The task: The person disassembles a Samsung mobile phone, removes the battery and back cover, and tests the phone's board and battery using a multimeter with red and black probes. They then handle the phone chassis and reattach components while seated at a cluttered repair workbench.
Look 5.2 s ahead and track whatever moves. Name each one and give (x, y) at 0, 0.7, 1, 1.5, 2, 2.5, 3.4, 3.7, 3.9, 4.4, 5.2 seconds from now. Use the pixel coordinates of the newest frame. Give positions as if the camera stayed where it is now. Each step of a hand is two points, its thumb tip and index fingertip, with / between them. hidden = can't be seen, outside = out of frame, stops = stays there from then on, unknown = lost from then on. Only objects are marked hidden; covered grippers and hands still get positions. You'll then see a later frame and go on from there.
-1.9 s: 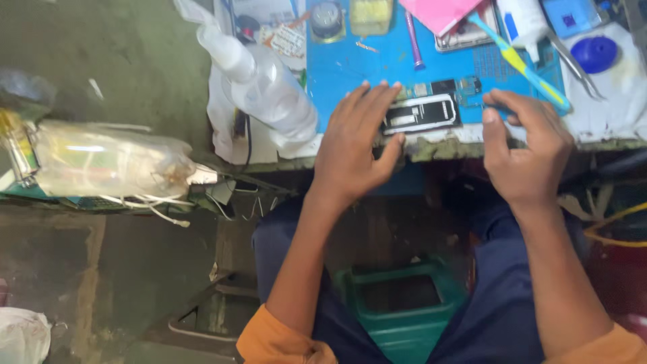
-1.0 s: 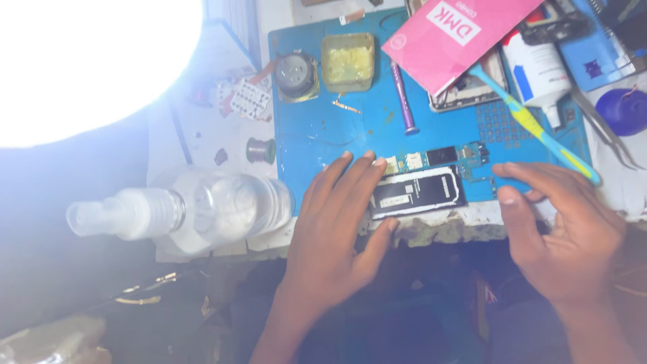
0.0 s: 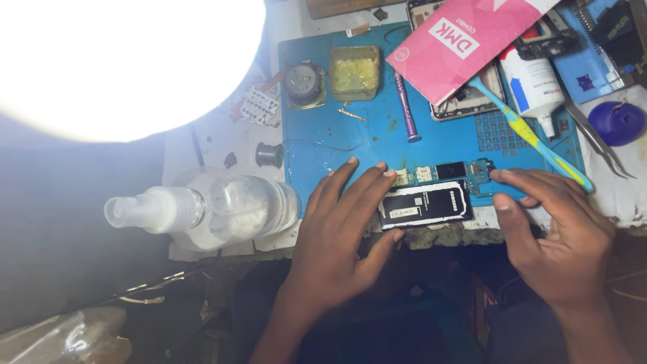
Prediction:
phone circuit board with Samsung battery: (425, 197) (425, 197) (425, 197) (425, 197) (425, 197) (454, 210) (449, 215) (450, 237) (453, 239) (464, 259) (424, 294)
left hand: (397, 235)/(389, 172) (397, 243)/(381, 171) (412, 247)/(413, 217) (437, 244)/(431, 211) (445, 247)/(437, 211) (443, 236)/(452, 177) (453, 197)/(462, 162) (454, 197)/(452, 176) (452, 198)/(452, 182) (456, 213)/(459, 202) (402, 272)/(402, 238)
right hand: (500, 196)/(509, 173) (456, 225)/(488, 161) (526, 199)/(545, 157) (494, 213)/(494, 188) (494, 208)/(504, 177) (494, 211)/(505, 196) (462, 247)/(445, 256) (463, 245)/(436, 257) (454, 244)/(436, 258) (469, 267)/(463, 263) (447, 279)/(444, 259)

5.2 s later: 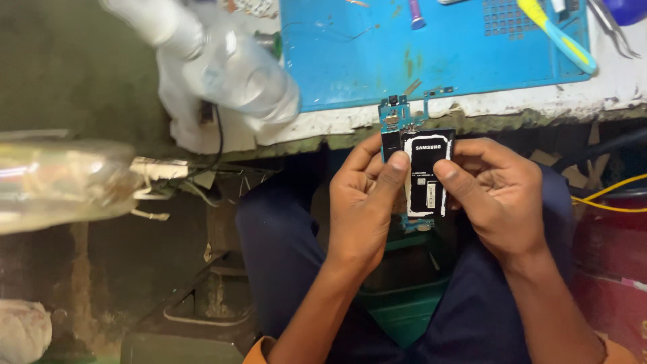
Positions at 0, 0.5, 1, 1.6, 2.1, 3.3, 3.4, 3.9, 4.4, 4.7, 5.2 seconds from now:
phone circuit board with Samsung battery: (422, 170) (385, 209) (317, 255) (116, 242) (141, 229) (127, 242) (126, 243) (126, 242) (128, 242) (129, 241) (133, 238)
thick white charging cable: hidden hidden hidden (157, 172) (153, 180) (138, 190) (139, 188) (142, 188) (143, 187) (143, 186) (143, 181)
left hand: (400, 157)/(401, 132) (372, 213)/(371, 191) (299, 256)/(294, 241) (76, 246)/(74, 240) (119, 240)/(119, 232) (109, 259)/(107, 254) (107, 260)/(107, 254) (107, 260)/(107, 254) (107, 260)/(112, 255) (109, 258)/(113, 253) (116, 254)/(117, 248)
right hand: (443, 167)/(441, 152) (404, 197)/(398, 179) (347, 231)/(335, 211) (182, 209)/(190, 188) (170, 215)/(171, 207) (151, 213)/(161, 217) (153, 211)/(161, 215) stops

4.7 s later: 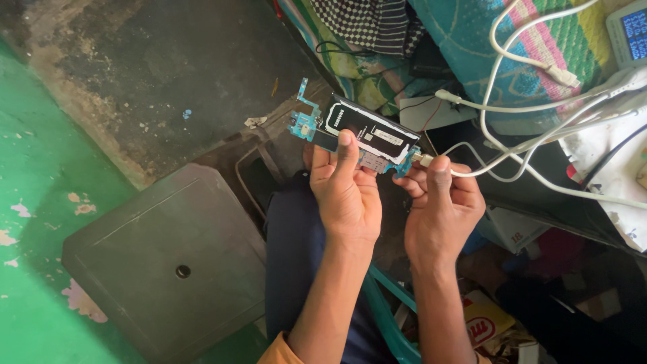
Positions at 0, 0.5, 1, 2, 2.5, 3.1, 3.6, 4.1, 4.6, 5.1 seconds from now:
phone circuit board with Samsung battery: (365, 138) (362, 134) (363, 133) (365, 127) (359, 135) (359, 122) (362, 113) (366, 116) (369, 116) (342, 109)
thick white charging cable: (500, 159) (505, 155) (506, 155) (508, 155) (507, 153) (509, 152) (517, 148) (513, 147) (518, 143) (493, 158)
left hand: (345, 137)/(334, 123) (346, 135)/(336, 120) (343, 133)/(336, 118) (346, 127)/(346, 116) (358, 126)/(356, 105) (364, 112)/(364, 78) (370, 105)/(369, 60) (375, 108)/(375, 63) (377, 107)/(377, 65) (348, 97)/(347, 58)
right hand: (447, 162)/(434, 165) (442, 157)/(431, 163) (442, 157)/(434, 156) (425, 158)/(431, 149) (421, 159)/(428, 150) (423, 160)/(418, 150) (416, 160)/(428, 128) (421, 155)/(432, 139) (426, 155)/(431, 141) (448, 206)/(464, 193)

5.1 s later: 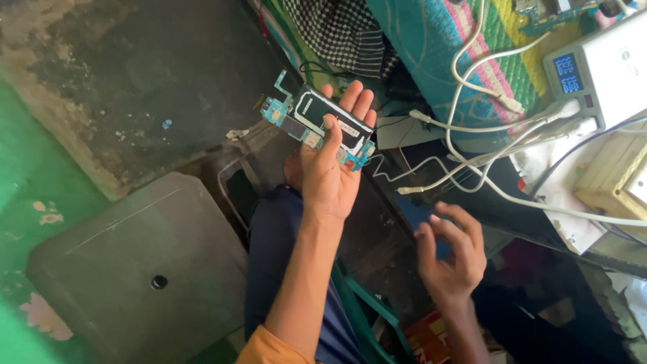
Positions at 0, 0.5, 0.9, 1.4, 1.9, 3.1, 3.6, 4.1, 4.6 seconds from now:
phone circuit board with Samsung battery: (326, 124) (318, 125) (316, 117) (309, 120) (316, 122) (436, 261) (466, 291) (468, 299) (473, 311)
thin white charging cable: (430, 159) (408, 171) (407, 170) (441, 184) (429, 180) (500, 308) outside outside outside
left hand: (331, 114)/(331, 80) (327, 81)/(327, 50) (322, 90)/(324, 63) (313, 109)/(320, 91) (322, 116)/(330, 103) (450, 271)/(457, 203) (461, 289)/(477, 240) (464, 306)/(473, 256) (486, 329)/(485, 257)
right hand: (420, 215)/(434, 203) (339, 164)/(355, 159) (359, 152)/(366, 149) (336, 167)/(337, 170) (335, 153)/(333, 159) (506, 323)/(509, 309) (521, 353)/(498, 328) (518, 360)/(498, 333) (521, 353)/(495, 328)

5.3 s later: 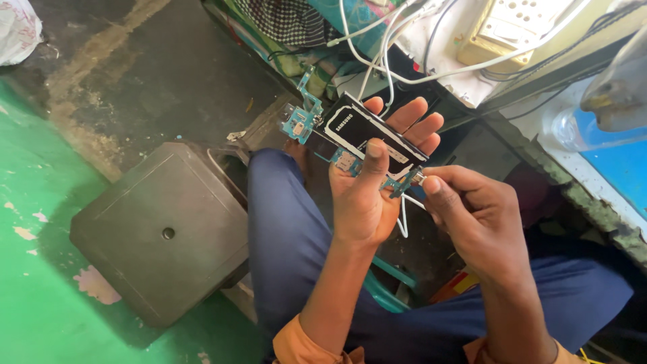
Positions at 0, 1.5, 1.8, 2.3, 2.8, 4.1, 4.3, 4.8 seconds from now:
phone circuit board with Samsung battery: (361, 143) (338, 134) (336, 134) (338, 131) (343, 132) (345, 132) (345, 132) (349, 129)
thin white charging cable: (406, 202) (389, 197) (391, 201) (402, 203) (390, 206) (394, 200) (395, 204) (398, 197)
left hand: (376, 146)/(381, 107) (346, 133)/(350, 87) (345, 131)/(348, 86) (351, 129)/(354, 86) (345, 129)/(352, 87) (348, 127)/(355, 86) (348, 127)/(354, 86) (353, 125)/(359, 84)
right hand: (430, 180)/(416, 181) (396, 178)/(411, 157) (402, 172)/(400, 161) (404, 171)/(402, 162) (414, 171)/(410, 163) (410, 170)/(414, 157) stops

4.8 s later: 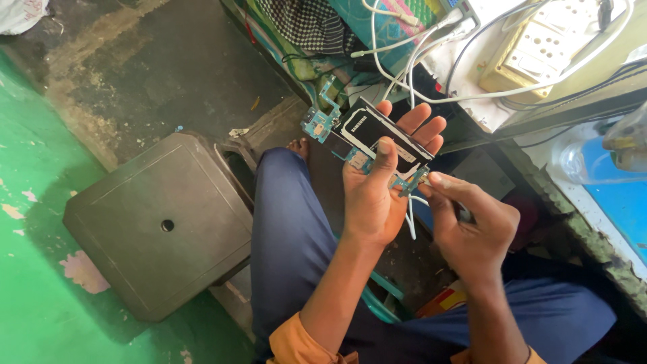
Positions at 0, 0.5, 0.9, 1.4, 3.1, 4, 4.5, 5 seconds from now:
phone circuit board with Samsung battery: (377, 144) (377, 143) (376, 143) (376, 143) (326, 128) (298, 101) (305, 87) (291, 120)
thin white charging cable: (410, 212) (419, 215) (422, 214) (417, 212) (396, 181) (366, 109) stops
left hand: (384, 140)/(389, 101) (384, 141)/(389, 102) (384, 141)/(388, 102) (384, 140)/(389, 101) (332, 126)/(334, 92) (302, 78)/(308, 64) (310, 61)/(319, 49) (292, 89)/(297, 66)
right hand: (429, 185)/(436, 174) (427, 185)/(436, 175) (427, 183)/(435, 174) (423, 184)/(437, 172) (407, 173)/(409, 156) unknown

